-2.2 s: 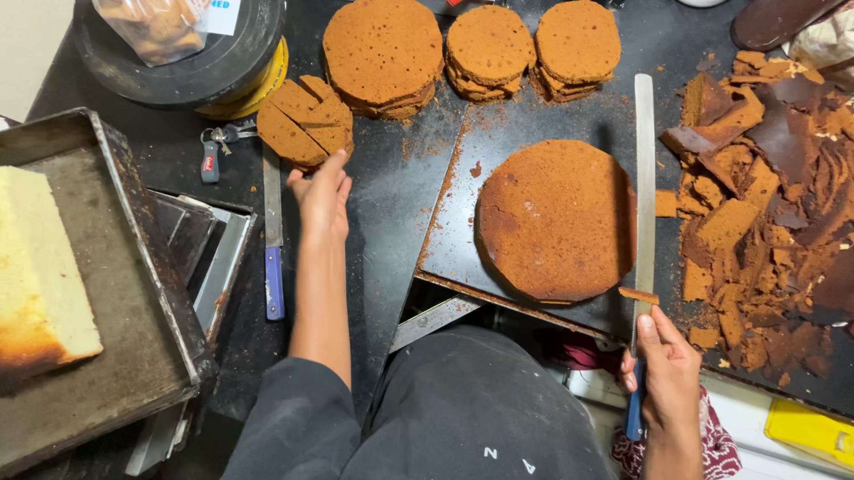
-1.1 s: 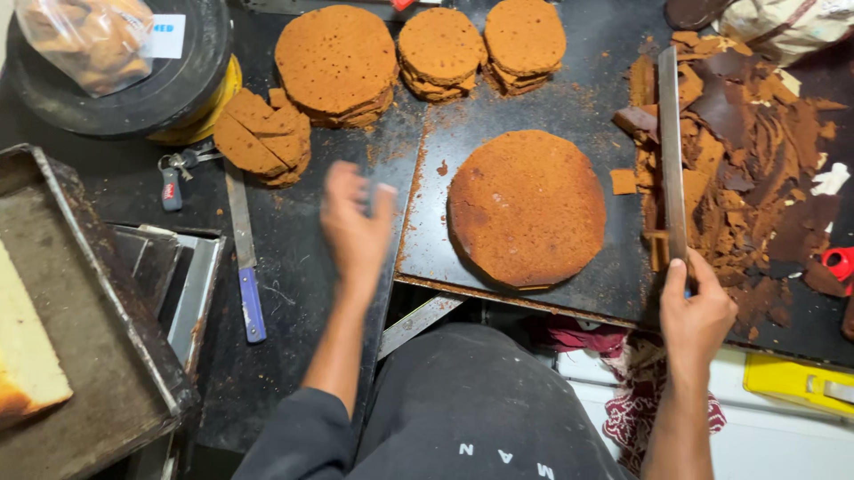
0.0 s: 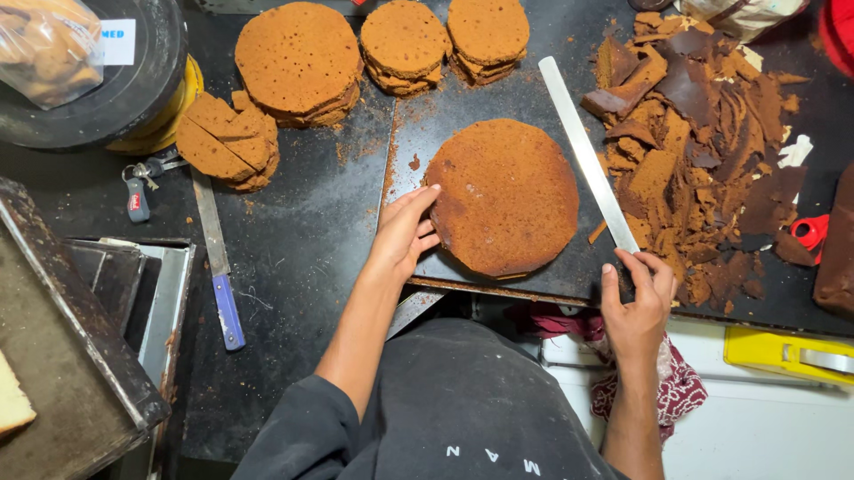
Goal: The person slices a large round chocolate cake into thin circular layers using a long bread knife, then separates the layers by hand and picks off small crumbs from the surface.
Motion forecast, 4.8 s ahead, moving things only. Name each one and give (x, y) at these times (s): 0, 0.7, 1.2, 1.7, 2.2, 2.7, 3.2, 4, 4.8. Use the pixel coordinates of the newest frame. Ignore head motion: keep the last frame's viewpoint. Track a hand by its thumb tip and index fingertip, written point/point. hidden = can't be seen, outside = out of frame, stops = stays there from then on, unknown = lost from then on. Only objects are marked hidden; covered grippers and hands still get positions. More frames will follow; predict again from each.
round cake layer with dark crust: (502, 197) (498, 203) (494, 200) (495, 192) (579, 129) (544, 128) (350, 209) (306, 242) (313, 213)
left hand: (435, 189)/(438, 187) (432, 199)/(435, 197) (409, 211)/(399, 202) (417, 210)/(413, 204) (410, 209)/(406, 201) (387, 199)/(412, 193) (207, 244)/(284, 200) (300, 234)/(226, 213) (493, 261)/(484, 203)
right hand: (607, 268)/(619, 253) (591, 269)/(599, 252) (560, 220)/(583, 193) (551, 183)/(552, 173) (609, 110)/(627, 82) (566, 122)/(584, 67) (382, 162)/(385, 140) (484, 190)/(477, 194) (579, 221)/(574, 223)

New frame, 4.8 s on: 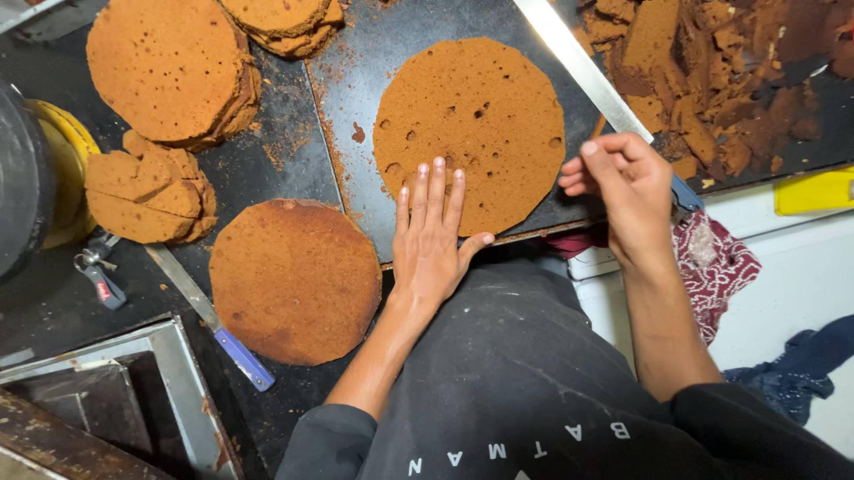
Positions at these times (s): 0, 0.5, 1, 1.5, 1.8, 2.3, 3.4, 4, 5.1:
long bread knife with blue handle: (600, 91) (600, 91) (600, 91) (600, 91) (600, 91) (600, 91) (600, 91) (600, 91) (593, 109)
round cake layer with large holes: (468, 136) (480, 126) (478, 132) (469, 148) (468, 158) (453, 149) stops
left hand: (493, 236)/(456, 170) (429, 175)/(389, 142) (404, 168)/(382, 167) (414, 179)/(376, 161) (415, 181)/(379, 167) (436, 224)/(411, 178) (484, 247)/(436, 203) (488, 224)/(455, 191) (478, 154)/(445, 107)
right hand: (591, 147)/(585, 149) (639, 98)/(640, 106) (550, 114)/(557, 111) (536, 125)/(541, 122) (540, 131)/(544, 129) (537, 137)/(542, 135) (534, 126)/(536, 124) (614, 109)/(610, 100) (611, 223)/(625, 184)

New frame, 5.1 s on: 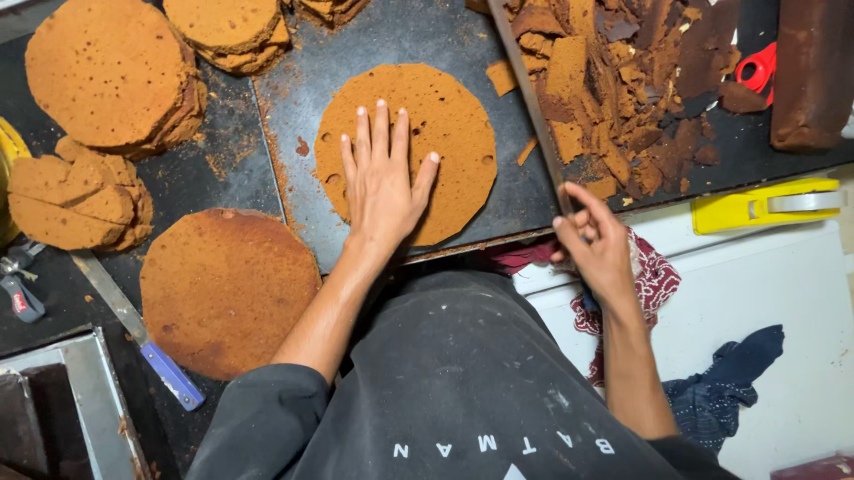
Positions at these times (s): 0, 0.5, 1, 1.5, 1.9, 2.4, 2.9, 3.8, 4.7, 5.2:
long bread knife with blue handle: (536, 120) (516, 151) (516, 151) (505, 163) (509, 189) (496, 204) (490, 208) (473, 213) (476, 210) (452, 207)
left hand: (432, 160)/(399, 115) (438, 149)/(399, 96) (414, 86)/(371, 51) (406, 85)/(365, 57) (398, 82)/(369, 62) (394, 84)/(368, 67) (386, 82)/(358, 72) (361, 82)/(333, 78) (351, 94)/(314, 101) (328, 135)/(284, 127)
right hand: (557, 227)/(567, 191) (546, 232)/(555, 205) (555, 233)/(564, 206) (545, 247)/(550, 219) (534, 245)/(539, 219) (522, 256)/(529, 229) (510, 251)/(517, 225) (487, 239)/(492, 210) (501, 246)/(501, 218) (464, 228)/(465, 199)

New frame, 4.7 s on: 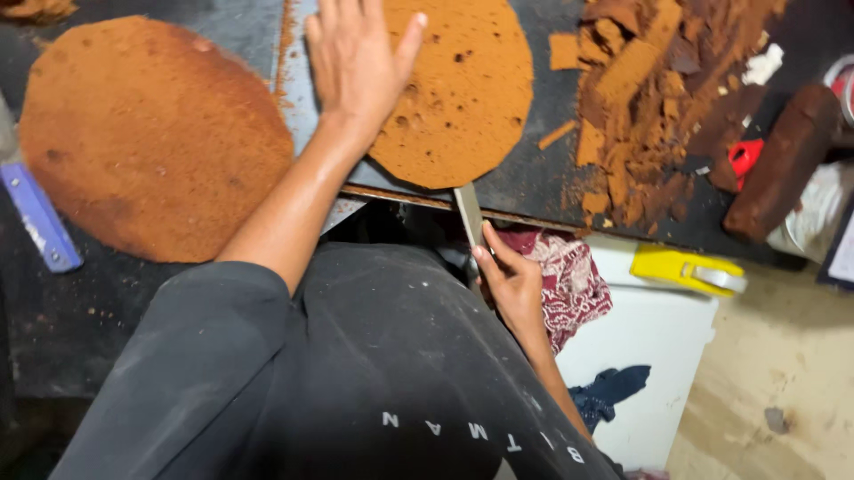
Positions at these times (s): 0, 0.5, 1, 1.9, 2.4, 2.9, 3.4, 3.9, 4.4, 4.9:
long bread knife with blue handle: (466, 203) (438, 187) (413, 192) (374, 114) (355, 105) (367, 175) (371, 188) (580, 108) (581, 104) (562, 104)
round cake layer with large holes: (430, 83) (430, 83) (430, 83) (430, 83) (430, 83) (430, 83) (415, 67) (388, 57) outside (491, 9)
left hand: (417, 8)/outside (362, 35)/outside (355, 26)/outside (459, 123)/(442, 44) (460, 124)/(445, 45) (430, 37)/outside outside (400, 18)/outside outside (319, 101)/(428, 13)
right hand: (474, 248)/(483, 221) (448, 214)/(459, 187) (431, 226)/(442, 200) (424, 229)/(435, 201) (413, 217)/(424, 190) (411, 239)/(418, 212) (460, 281)/(457, 256) (572, 254)/(575, 228) (522, 191)/(563, 170) (512, 165)/(451, 135)

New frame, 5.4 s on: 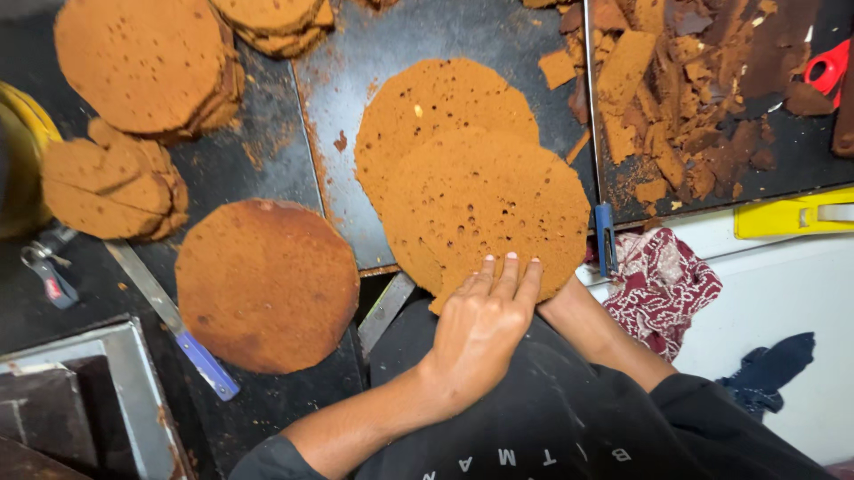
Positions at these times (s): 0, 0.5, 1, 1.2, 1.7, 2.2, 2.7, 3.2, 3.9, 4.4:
round cake layer with large holes: (486, 213) (468, 209) (458, 219) (460, 218) (456, 220) (487, 221) (337, 332) (244, 277) (228, 292) (228, 292)
left hand: (501, 314)/(527, 258) (546, 272)/(531, 234) (522, 252)/(526, 240) (524, 250)/(519, 247) (404, 335)/(411, 304) (474, 299)/(499, 252) (351, 404)/(325, 342) (176, 233)/(169, 220) (403, 116)/(394, 103) (414, 112)/(402, 100)
right hand: (542, 173)/(487, 160) (547, 180)/(495, 166) (542, 181)/(493, 164) (541, 182)/(493, 164) (544, 187)/(498, 168) (581, 181)/(527, 146) (494, 201)/(377, 235) (445, 237)/(426, 227) (569, 208)/(550, 204) (617, 224)/(600, 219)

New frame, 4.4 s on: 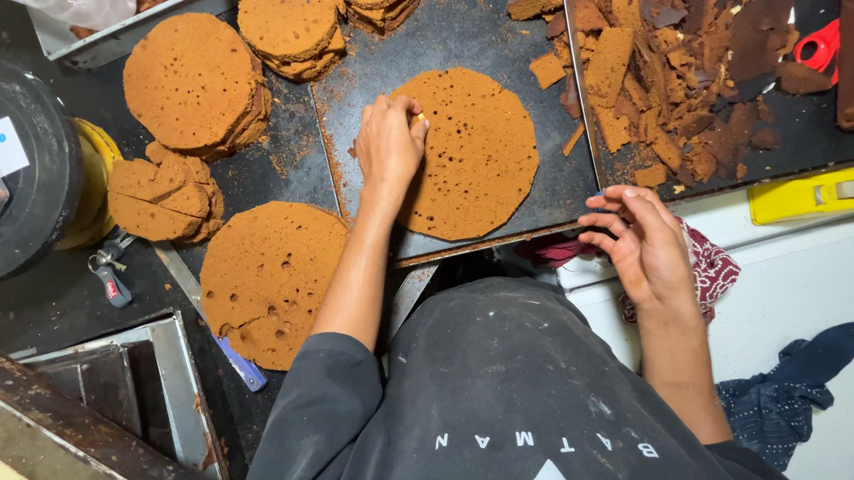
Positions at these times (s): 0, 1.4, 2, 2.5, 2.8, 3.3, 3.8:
round cake layer with small holes: (459, 153) (459, 153) (459, 153) (443, 161) (447, 161) (442, 147) (462, 162)
left hand: (424, 123)/(413, 113) (447, 287)/(446, 283) (425, 280)/(418, 279) (397, 188)/(347, 170) (407, 167)/(381, 154) (415, 170)/(388, 108) (427, 189)/(418, 130)
right hand: (632, 196)/(614, 194) (515, 118)/(516, 111) (535, 145)/(538, 144) (534, 254)/(532, 239) (563, 214)/(563, 196) (555, 228)/(554, 208) (511, 177)/(544, 99)

